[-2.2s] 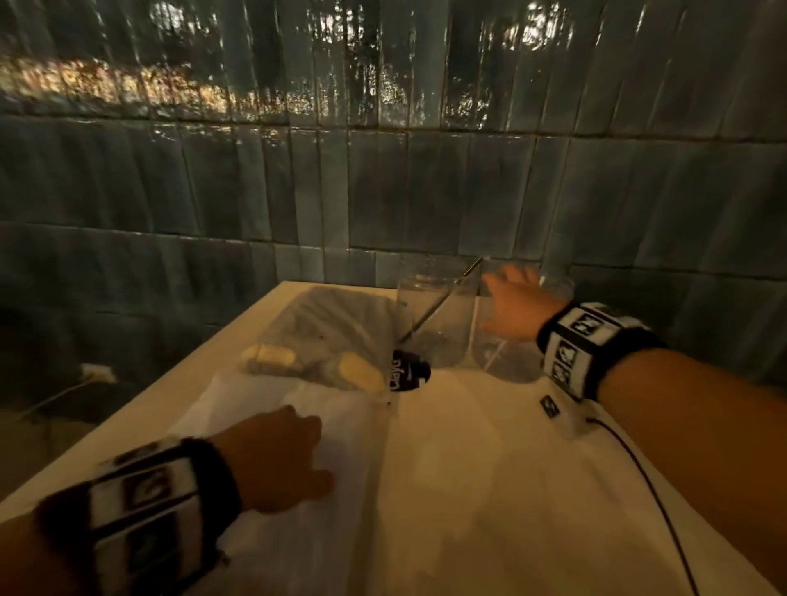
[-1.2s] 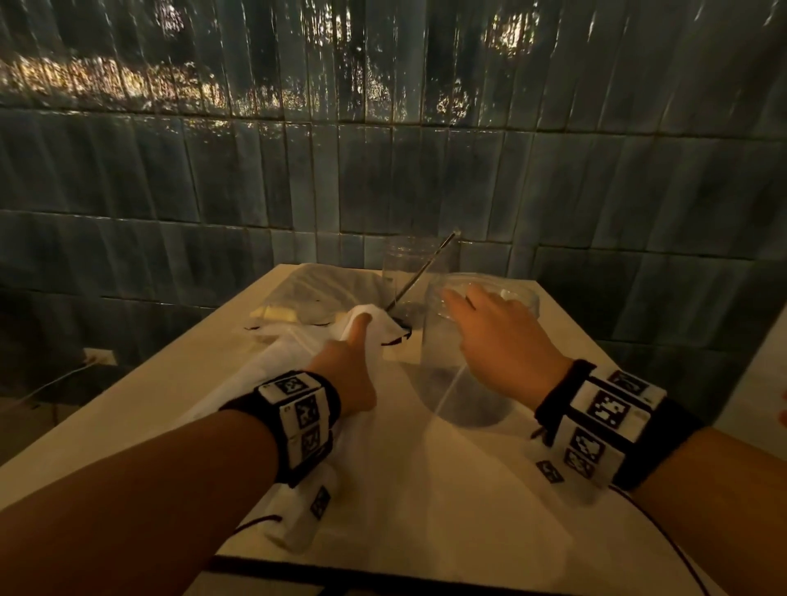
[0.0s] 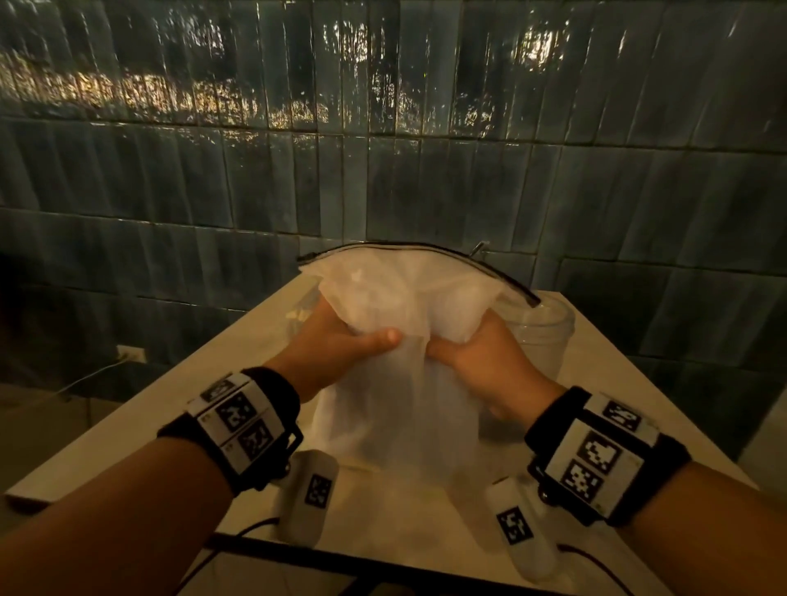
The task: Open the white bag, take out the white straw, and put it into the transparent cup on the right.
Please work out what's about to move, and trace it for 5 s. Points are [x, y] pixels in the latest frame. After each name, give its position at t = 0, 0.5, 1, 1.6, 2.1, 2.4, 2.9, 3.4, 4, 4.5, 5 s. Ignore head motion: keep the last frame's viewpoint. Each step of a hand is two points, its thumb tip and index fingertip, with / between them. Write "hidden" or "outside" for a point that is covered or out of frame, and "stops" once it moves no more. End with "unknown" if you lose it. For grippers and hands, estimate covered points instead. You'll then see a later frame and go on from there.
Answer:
white zip bag: [400, 362] [393, 355] [392, 354] [400, 355] [406, 355] [395, 360] [384, 358] [387, 357] [398, 367] [399, 390] [417, 381]
left hand: [405, 331]/[388, 281] [396, 325]/[330, 238] [364, 260]/[310, 208] [345, 214]/[352, 215] [317, 215]/[326, 225] [279, 223]/[294, 227] [313, 242]/[311, 249] [383, 326]/[376, 294] [397, 408]/[392, 333] [377, 445]/[387, 385] [421, 393]/[415, 313]
right hand: [411, 335]/[430, 296] [403, 332]/[432, 346] [361, 219]/[355, 206] [352, 201]/[347, 206] [425, 239]/[428, 248] [496, 255]/[496, 264] [496, 247]/[495, 258] [466, 257]/[464, 237] [414, 345]/[428, 307] [418, 433]/[412, 382] [429, 386]/[429, 329]

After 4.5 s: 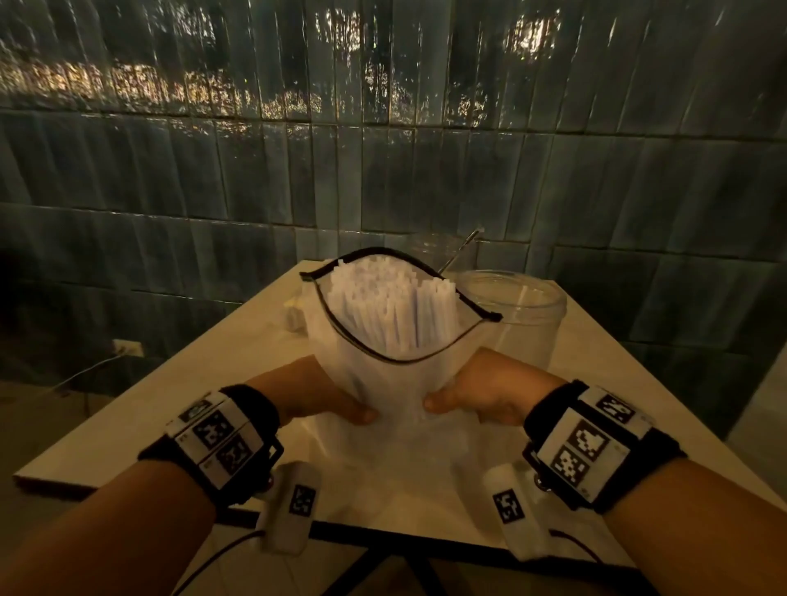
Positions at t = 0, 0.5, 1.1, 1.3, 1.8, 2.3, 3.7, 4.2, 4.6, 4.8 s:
white zip bag: [396, 375] [414, 364] [408, 389] [409, 397] [417, 399] [425, 388] [414, 392] [423, 397] [406, 387] [396, 377]
bunch of white straws: hidden hidden hidden hidden hidden hidden [452, 307] [462, 312] [442, 299] [435, 287]
left hand: [376, 420]/[385, 364] [418, 368]/[411, 294] [402, 398]/[396, 331] [403, 393]/[397, 326] [484, 339]/[480, 250] [472, 324]/[476, 266] [450, 324]/[438, 300] [446, 315]/[448, 299] [430, 299]/[423, 290] [424, 286]/[418, 273]
right hand: [415, 408]/[409, 362] [425, 362]/[425, 308] [423, 382]/[425, 320] [430, 394]/[427, 329] [444, 413]/[450, 373] [461, 322]/[474, 295] [423, 347]/[428, 323] [431, 351]/[431, 331] [414, 331]/[405, 308] [408, 311]/[401, 288]

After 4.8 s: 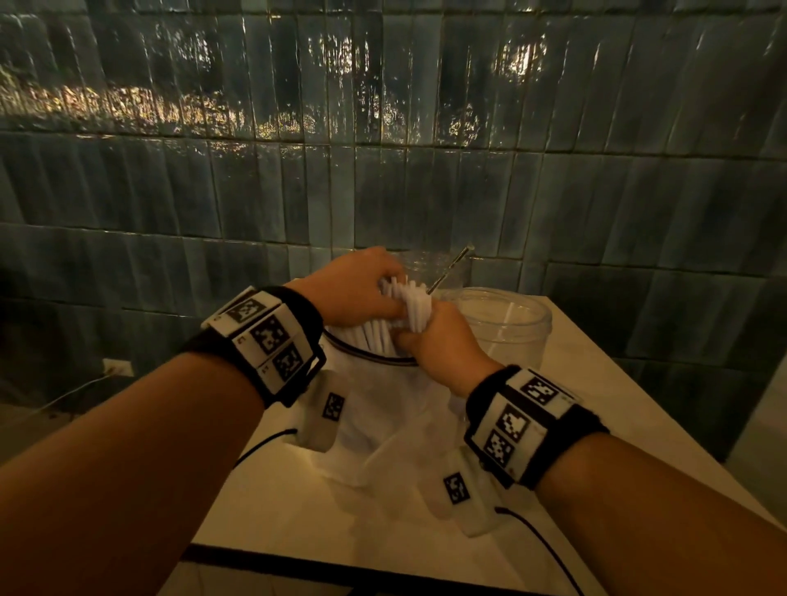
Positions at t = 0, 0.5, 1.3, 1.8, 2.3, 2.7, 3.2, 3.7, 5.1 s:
white zip bag: [381, 403] [394, 401] [410, 397] [412, 393] [407, 391] [402, 397] [398, 396] [392, 401] [401, 409]
bunch of white straws: [417, 312] [439, 314] [609, 201] [570, 233] [495, 331] stops
left hand: [410, 309]/[404, 294] [420, 317]/[408, 310] [441, 324]/[429, 316] [442, 324]/[430, 315] [435, 324]/[420, 315] [433, 324]/[419, 310] [428, 324]/[415, 314] [437, 337]/[430, 302] [428, 317]/[418, 287]
right hand: [394, 334]/[387, 310] [409, 332]/[406, 304] [517, 182]/[524, 180] [519, 202]/[523, 204] [469, 284]/[522, 235] [447, 290]/[453, 237] [403, 345]/[413, 307] [389, 357]/[387, 301] [402, 346]/[418, 303]

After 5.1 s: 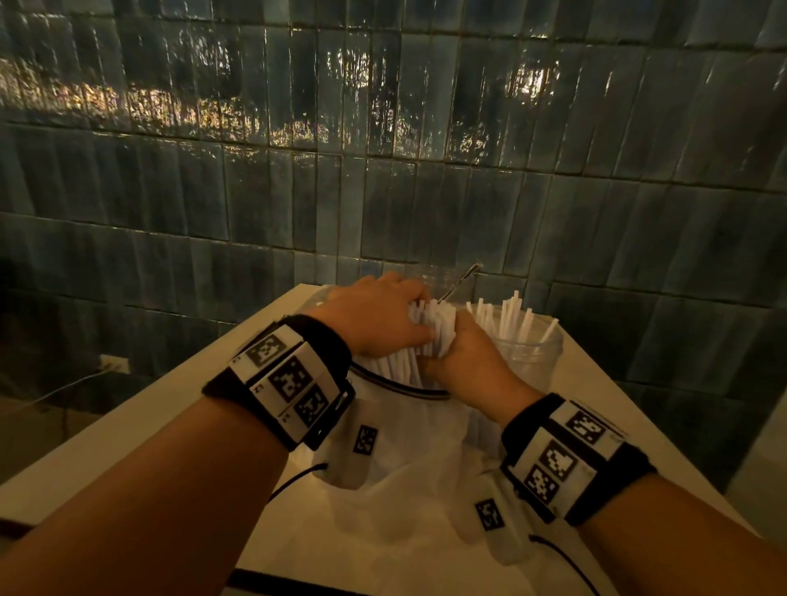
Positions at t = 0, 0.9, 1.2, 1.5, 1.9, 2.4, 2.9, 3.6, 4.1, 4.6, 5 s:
white zip bag: [406, 424] [411, 423] [413, 415] [422, 417] [429, 423] [418, 419] stops
bunch of white straws: [440, 329] [447, 328] [473, 313] [504, 270] [550, 229] [538, 282] [525, 277] [537, 225] [513, 299] [504, 346] hidden
left hand: [437, 332]/[428, 302] [433, 325]/[428, 320] [427, 322]/[423, 318] [441, 327]/[442, 316] [456, 327]/[453, 326] [441, 328]/[440, 330] [448, 324]/[445, 326] [447, 325]/[441, 327] stops
right hand: [408, 360]/[426, 318] [420, 347]/[411, 328] [448, 303]/[447, 306] [486, 214]/[489, 215] [528, 175]/[530, 172] [545, 232]/[547, 230] [516, 223]/[519, 223] [535, 164]/[542, 159] [484, 258]/[514, 233] [475, 266]/[497, 214] [469, 245]/[483, 213]

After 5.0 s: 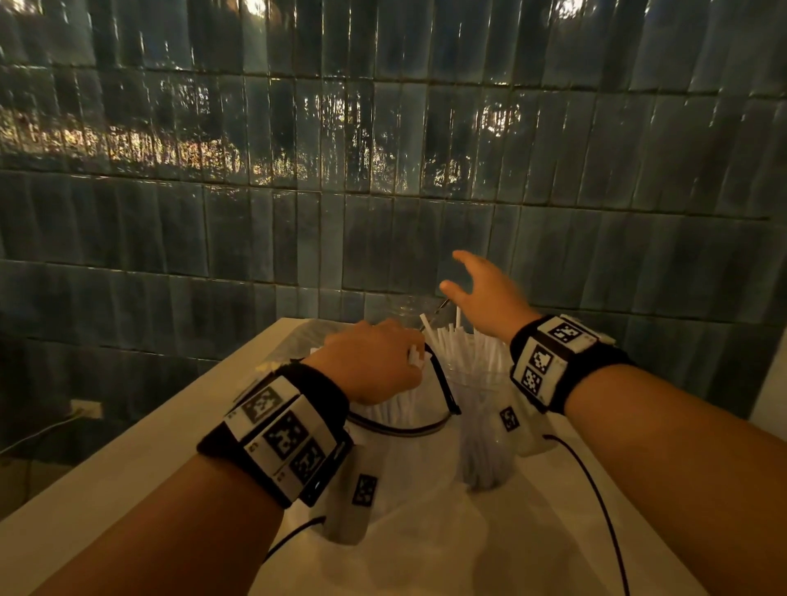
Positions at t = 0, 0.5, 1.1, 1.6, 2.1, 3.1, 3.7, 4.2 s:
white zip bag: [400, 457] [400, 458] [397, 455] [399, 460] [387, 464] [379, 459] [385, 468] [390, 469]
bunch of white straws: hidden hidden hidden hidden hidden [408, 352] [423, 371] [434, 378]
left hand: [421, 367]/[419, 363] [420, 368]/[416, 365] [419, 368]/[417, 363] [421, 368]/[416, 368] [406, 369]/[404, 362] [419, 357]/[413, 311] [417, 370]/[419, 330] [405, 361]/[393, 366]
right hand: [441, 280]/[453, 250] [425, 317]/[429, 311] [450, 317]/[462, 296] [432, 311]/[425, 304] [398, 412]/[417, 403] [387, 366]/[391, 336] [402, 382]/[389, 355] [409, 385]/[402, 373]

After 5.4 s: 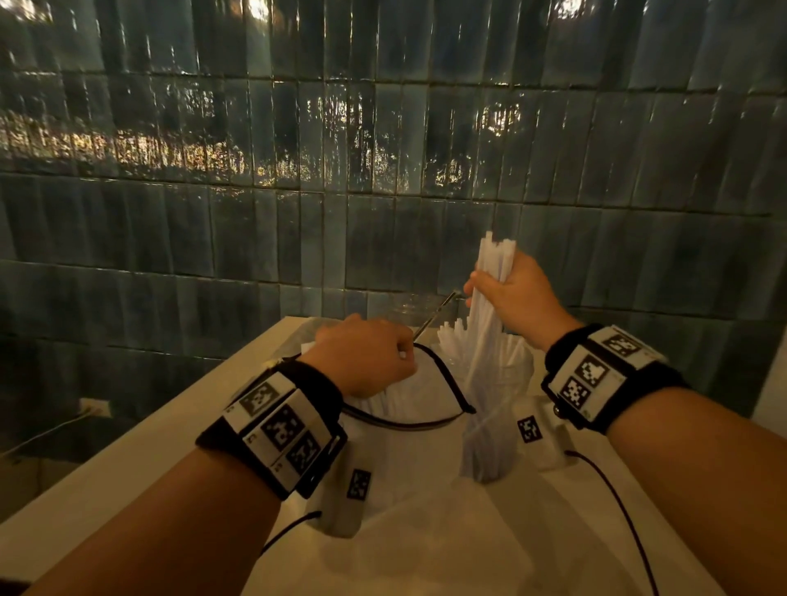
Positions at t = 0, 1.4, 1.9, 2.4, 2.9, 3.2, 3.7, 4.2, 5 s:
white zip bag: [400, 446] [397, 445] [399, 446] [397, 445] [396, 447] [398, 447] [396, 446] [389, 462] [374, 468]
bunch of white straws: [488, 313] [483, 300] [473, 335] [461, 343] hidden hidden hidden hidden hidden
left hand: [414, 357]/[406, 364] [413, 357]/[406, 363] [416, 357]/[407, 363] [414, 357]/[405, 364] [416, 358]/[405, 363] [412, 357]/[404, 363] [412, 357]/[402, 364] [415, 366]/[405, 365] [410, 371]/[405, 339]
right hand: [474, 269]/[473, 266] [471, 248]/[485, 231] [454, 298]/[497, 245] [453, 309]/[462, 339] [424, 319]/[435, 287] [435, 317]/[445, 329] [435, 315]/[427, 316] [379, 400]/[391, 369] [379, 386]/[375, 360]

